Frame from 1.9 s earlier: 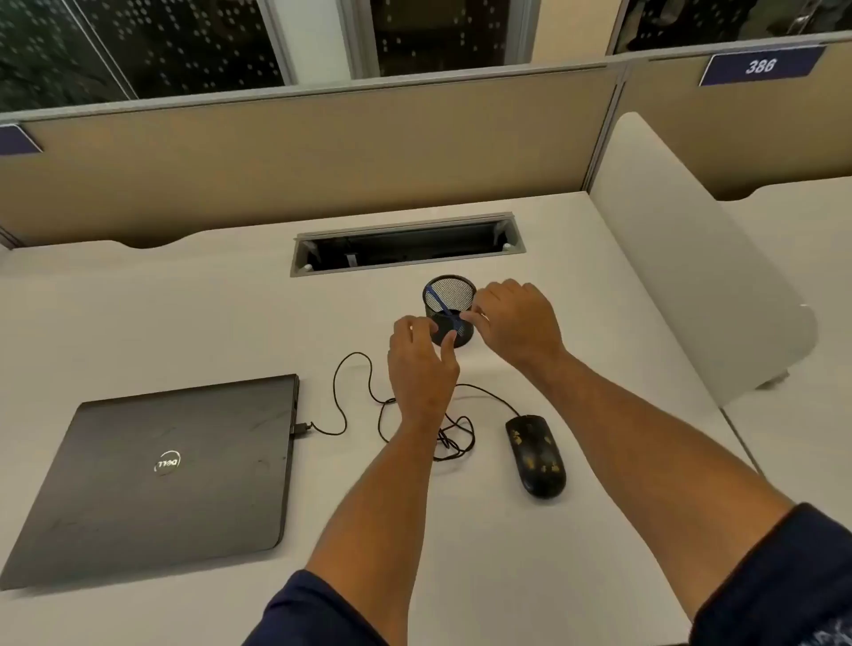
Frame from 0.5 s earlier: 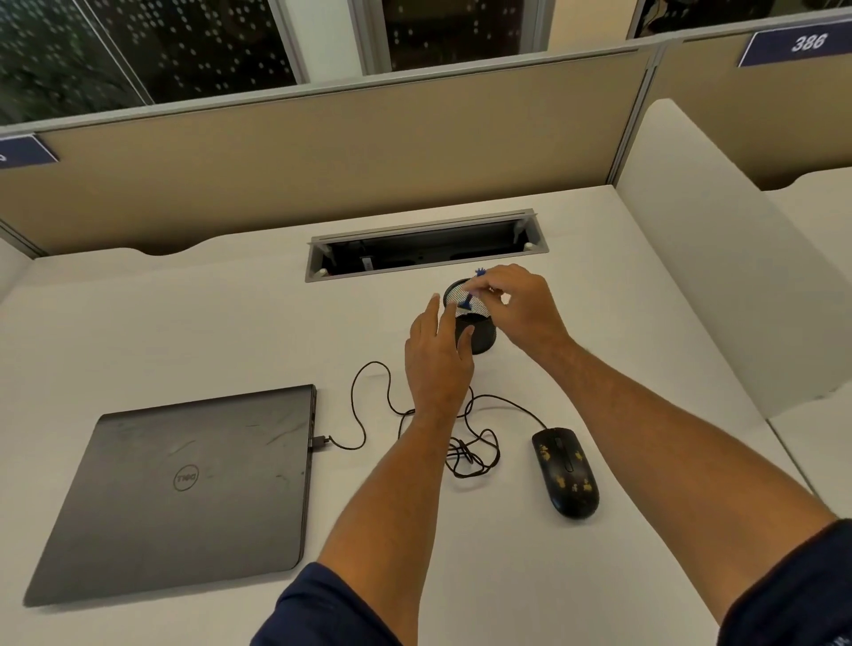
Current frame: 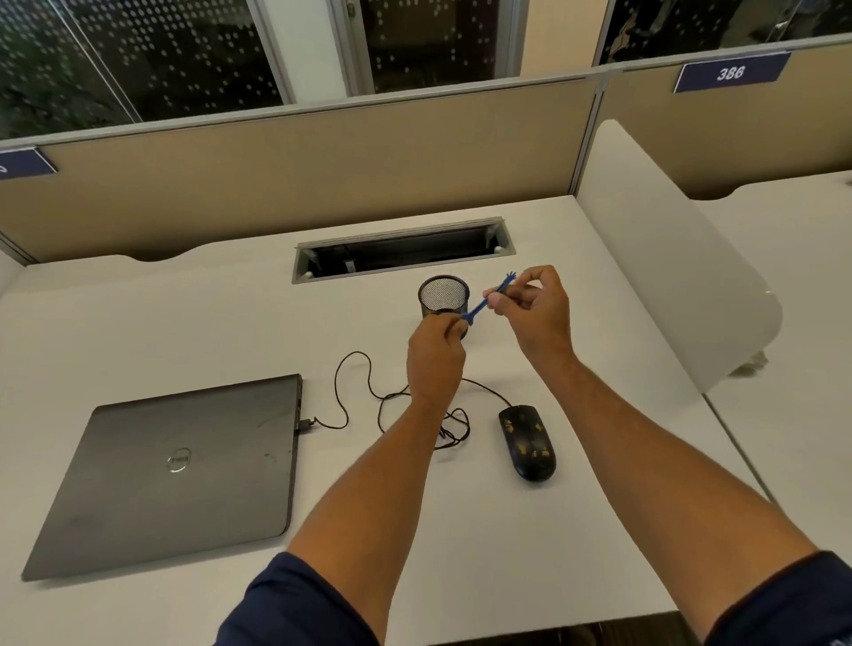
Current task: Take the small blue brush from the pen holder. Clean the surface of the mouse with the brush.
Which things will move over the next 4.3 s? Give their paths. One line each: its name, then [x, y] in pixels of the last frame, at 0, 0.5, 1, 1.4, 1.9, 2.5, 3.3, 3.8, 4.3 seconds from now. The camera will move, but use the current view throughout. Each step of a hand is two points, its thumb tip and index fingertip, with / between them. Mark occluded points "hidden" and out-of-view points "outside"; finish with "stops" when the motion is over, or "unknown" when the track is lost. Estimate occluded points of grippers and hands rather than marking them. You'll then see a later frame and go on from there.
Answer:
small blue brush: [487, 300] [506, 391] [542, 387] [556, 408] [558, 427] [558, 431] [563, 425] [541, 414] [555, 425]
left hand: [457, 327]/[458, 319] [480, 383]/[479, 390] [502, 399]/[483, 400] [536, 480]/[492, 390] [545, 484]/[496, 388] [546, 482]/[504, 392] stops
right hand: [495, 295]/[515, 283] [524, 391]/[511, 384] [549, 388]/[544, 397] [560, 406]/[562, 419] [562, 423]/[566, 435] [560, 427]/[569, 440] [566, 420]/[572, 431] [542, 410]/[553, 423] [558, 423]/[565, 431]

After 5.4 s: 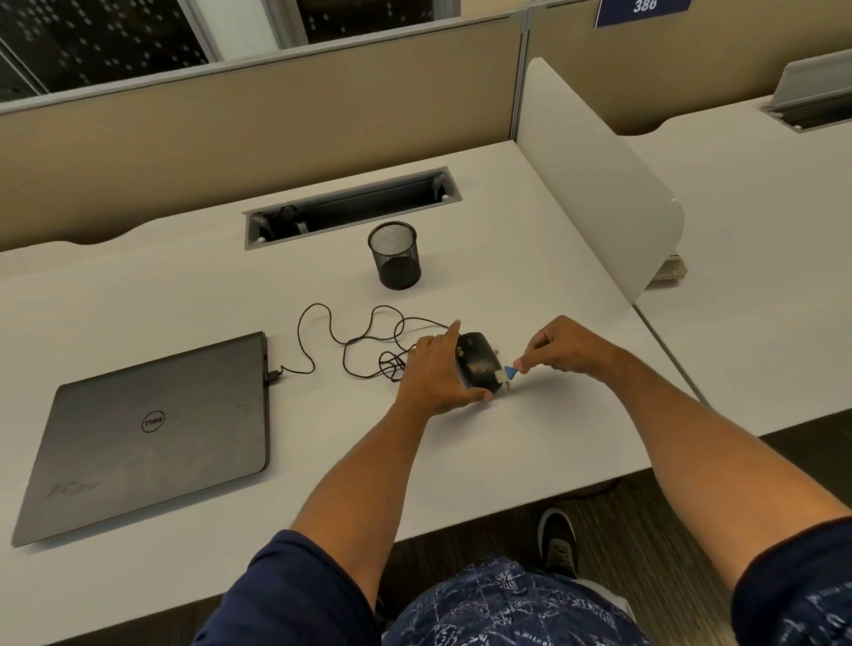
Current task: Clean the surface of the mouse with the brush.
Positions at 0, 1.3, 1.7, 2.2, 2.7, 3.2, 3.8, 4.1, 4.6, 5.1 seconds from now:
small blue brush: [514, 370] [514, 376] [518, 370] [506, 366] [506, 336] [493, 331] [487, 350] [494, 352] [512, 372] [504, 333]
right hand: [520, 367]/[526, 369] [518, 373]/[523, 373] [523, 366]/[527, 365] [513, 362]/[519, 364] [507, 334]/[516, 341] [493, 328]/[504, 336] [491, 349]/[502, 353] [498, 350]/[508, 353] [518, 369]/[524, 370] [509, 325]/[513, 335]

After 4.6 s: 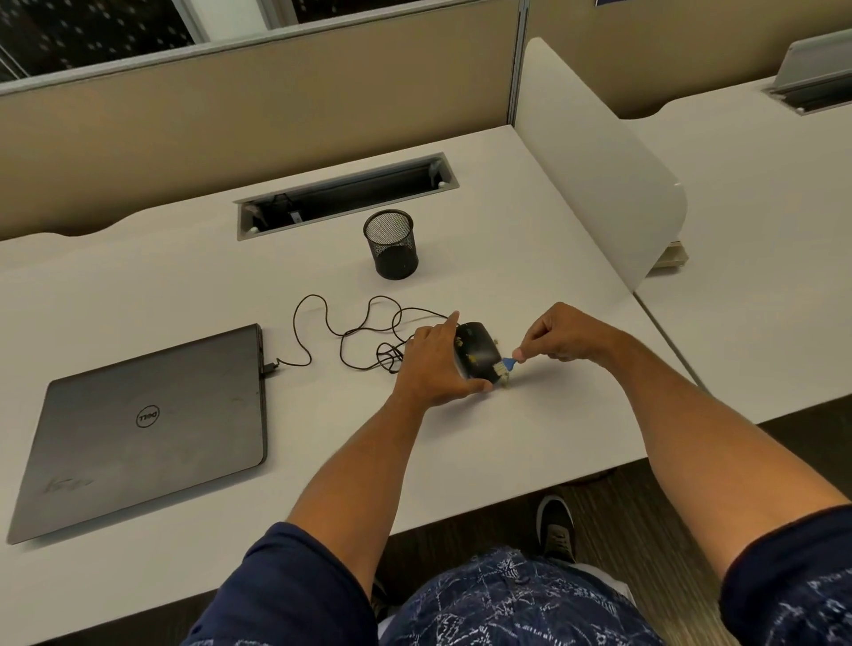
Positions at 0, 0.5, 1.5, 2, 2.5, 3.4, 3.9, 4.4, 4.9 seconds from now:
small blue brush: [511, 362] [504, 323] [436, 315] [446, 336] [446, 341] [443, 342] [443, 340] [440, 347] [441, 357]
left hand: [493, 385]/[454, 315] [493, 380]/[456, 313] [432, 322]/[445, 329] [442, 337]/[448, 351] [442, 342]/[444, 356] [437, 343]/[437, 356] [437, 340]/[437, 354] [431, 348]/[436, 361] [434, 357]/[437, 369]
right hand: [518, 359]/[524, 359] [509, 314]/[513, 324] [483, 346]/[474, 322] [498, 367]/[482, 328] [496, 376]/[475, 325] stops

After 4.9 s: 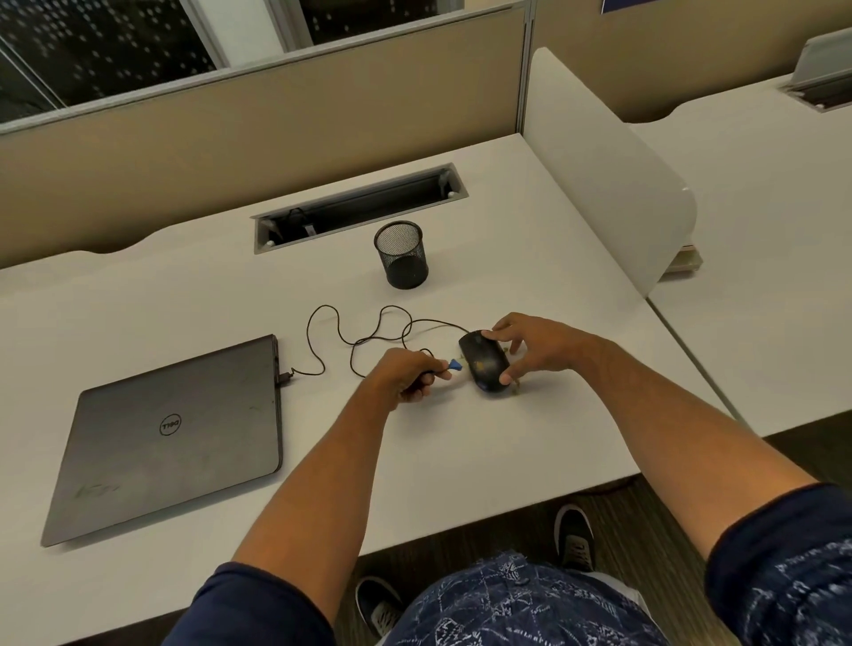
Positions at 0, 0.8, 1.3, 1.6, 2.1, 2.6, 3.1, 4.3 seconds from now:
small blue brush: [451, 365] [464, 363] [461, 364] [467, 379] [469, 363] [469, 383] [457, 355] [457, 347]
left hand: [444, 365]/[447, 378] [460, 361]/[457, 375] [455, 361]/[453, 374] [463, 374]/[457, 387] [463, 363]/[457, 375] [465, 378]/[455, 389] [450, 353]/[449, 370] [450, 345]/[448, 362]

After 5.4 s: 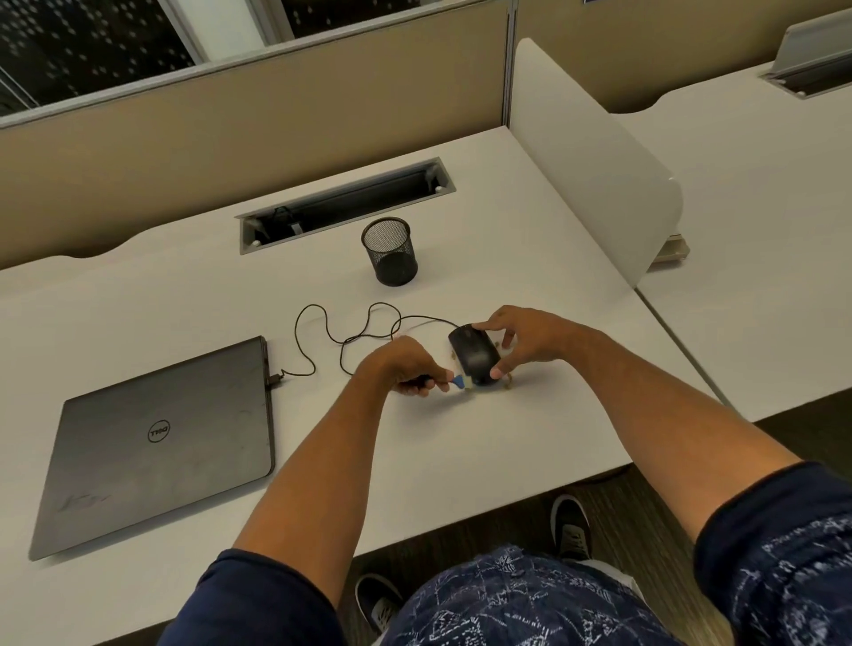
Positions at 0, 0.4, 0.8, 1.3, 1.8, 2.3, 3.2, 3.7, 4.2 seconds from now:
small blue brush: [455, 381] [452, 355] [465, 391] [474, 331] [497, 323] [514, 341] [503, 360] [500, 335] [451, 260]
left hand: [451, 372]/[444, 384] [446, 354]/[445, 370] [460, 388]/[451, 397] [468, 321]/[475, 332] [494, 352]/[449, 313] [502, 382]/[462, 319] [495, 382]/[454, 314] [495, 347]/[485, 329] [426, 273]/[436, 278]
right hand: [493, 377]/[476, 327] [493, 377]/[476, 327] [492, 374]/[476, 324] [491, 339]/[480, 334] [510, 326]/[508, 332] [526, 335]/[525, 341] [521, 351]/[517, 360] [512, 328]/[511, 332] [476, 240]/[472, 241]

